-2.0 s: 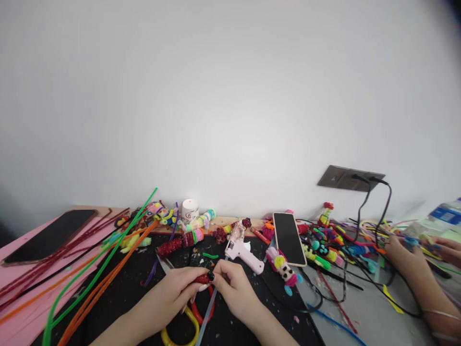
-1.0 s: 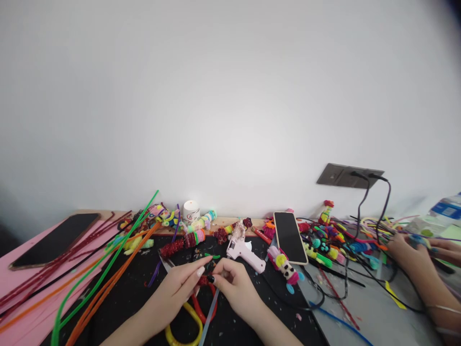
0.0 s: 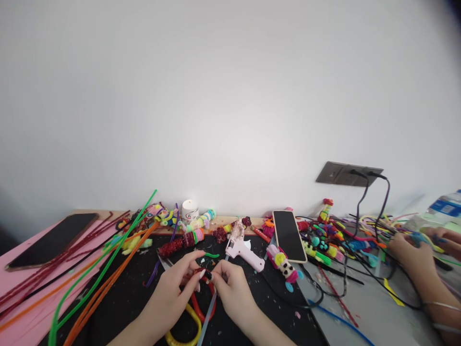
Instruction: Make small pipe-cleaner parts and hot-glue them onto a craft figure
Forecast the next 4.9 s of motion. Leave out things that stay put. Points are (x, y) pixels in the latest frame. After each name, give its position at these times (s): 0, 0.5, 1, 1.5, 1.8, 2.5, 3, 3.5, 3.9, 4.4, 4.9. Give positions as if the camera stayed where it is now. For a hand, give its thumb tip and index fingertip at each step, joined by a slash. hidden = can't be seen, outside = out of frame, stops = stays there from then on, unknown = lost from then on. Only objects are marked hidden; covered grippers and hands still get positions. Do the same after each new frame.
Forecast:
small red and black pipe-cleaner part: (206, 276) (205, 271) (205, 271) (210, 269) (209, 271) (210, 270) (208, 270) (217, 259) (220, 253) (225, 250) hidden
left hand: (201, 270)/(206, 256) (200, 272)/(204, 256) (200, 270)/(204, 255) (198, 265)/(200, 250) (201, 269)/(203, 252) (202, 264)/(200, 261) (190, 255)/(192, 267) (180, 245)/(183, 252) (175, 238)/(173, 249) (191, 255)/(188, 272) (184, 246)/(184, 268)
right hand: (212, 273)/(217, 286) (213, 272)/(215, 284) (210, 269)/(215, 283) (217, 268)/(216, 282) (215, 269)/(217, 284) (212, 274)/(208, 273) (213, 276)/(210, 277) (221, 264)/(218, 263) (226, 257)/(223, 258) (233, 252)/(229, 257) unknown

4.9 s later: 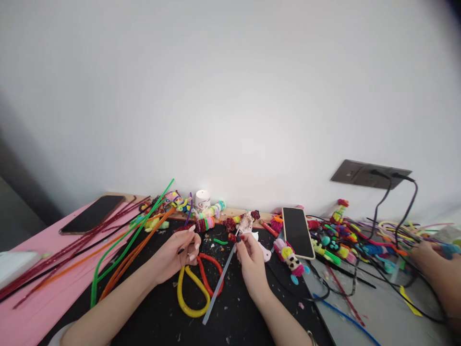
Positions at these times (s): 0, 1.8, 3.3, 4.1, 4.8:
small red and black pipe-cleaner part: hidden (232, 240) (218, 253) (218, 257) (219, 259)
left hand: (198, 229)/(197, 247) (203, 232)/(208, 238) (214, 254)/(216, 267) (215, 260)/(218, 271) (215, 259)/(218, 273)

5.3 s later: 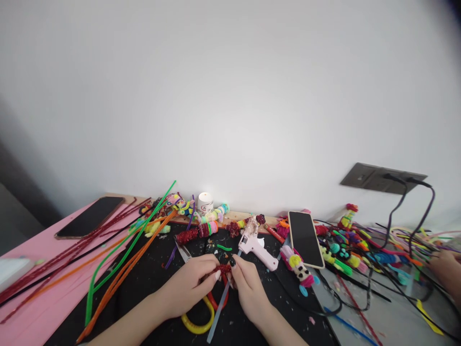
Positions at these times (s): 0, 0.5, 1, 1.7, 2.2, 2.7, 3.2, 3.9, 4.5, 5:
small red and black pipe-cleaner part: (225, 270) (224, 271) (224, 271) (226, 265) (225, 263) (225, 261) (213, 249) (220, 257) stops
pale pink hot glue gun: (253, 244) (253, 244) (253, 244) (253, 244) (253, 244) (253, 244) (250, 241) (252, 240) (267, 238) (254, 242)
dark red pipe-cleaner figure with striped orange top: (197, 233) (197, 233) (197, 233) (197, 233) (197, 233) (197, 233) (197, 233) (200, 231) (197, 225) (203, 240)
left hand: (220, 270)/(220, 288) (220, 271)/(220, 288) (219, 270)/(216, 289) (223, 274)/(223, 264) (219, 265)/(225, 277) (222, 271)/(228, 265) (210, 247)/(216, 237) (194, 237)/(201, 224) (194, 233)/(198, 214) (196, 246)/(211, 229)
right hand: (231, 261)/(231, 281) (228, 263)/(231, 280) (230, 263)/(235, 281) (235, 257)/(238, 277) (229, 262)/(236, 280) (232, 258)/(234, 278) (257, 246)/(253, 234) (256, 250)/(258, 235) (253, 243)/(250, 245) (247, 249)/(239, 257)

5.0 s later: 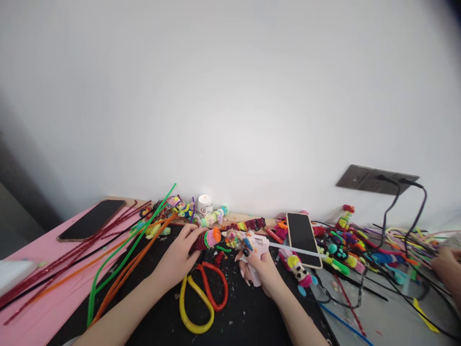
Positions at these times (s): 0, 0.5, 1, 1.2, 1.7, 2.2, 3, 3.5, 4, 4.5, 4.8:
right hand: (245, 250)/(238, 257) (245, 250)/(239, 261) (244, 251)/(239, 262) stops

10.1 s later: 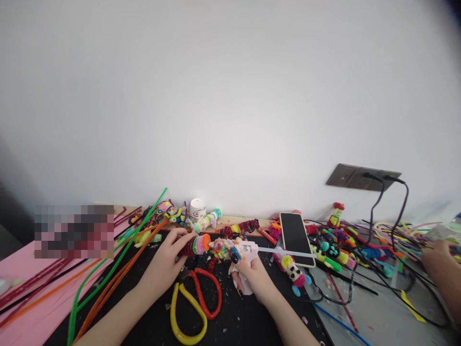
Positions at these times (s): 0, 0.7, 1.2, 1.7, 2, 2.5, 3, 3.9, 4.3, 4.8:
small red and black pipe-cleaner part: (212, 262) (212, 262) (212, 262) (212, 265) (227, 254) (220, 267) (218, 268) (228, 255) (226, 260) (225, 260)
pale pink hot glue gun: (242, 250) (238, 243) (232, 252) (239, 248) stops
dark red pipe-cleaner figure with striped orange top: (195, 246) (181, 236) (182, 235) (194, 244) (199, 251) (197, 246) (198, 246) (206, 260) stops
left hand: (183, 249)/(199, 235) (188, 240)/(187, 230) (189, 240)/(187, 230) (192, 251)/(198, 234) (195, 258)/(204, 240) (193, 253)/(201, 235) (193, 255)/(202, 236) (192, 267)/(210, 249) stops
right hand: (232, 257)/(232, 271) (244, 256)/(239, 237) (247, 256)/(233, 241) (220, 265)/(210, 265) (231, 261)/(224, 249) (227, 273)/(214, 263) (223, 268)/(211, 264) (231, 255)/(229, 248) (230, 256)/(228, 253) (230, 257)/(226, 256)

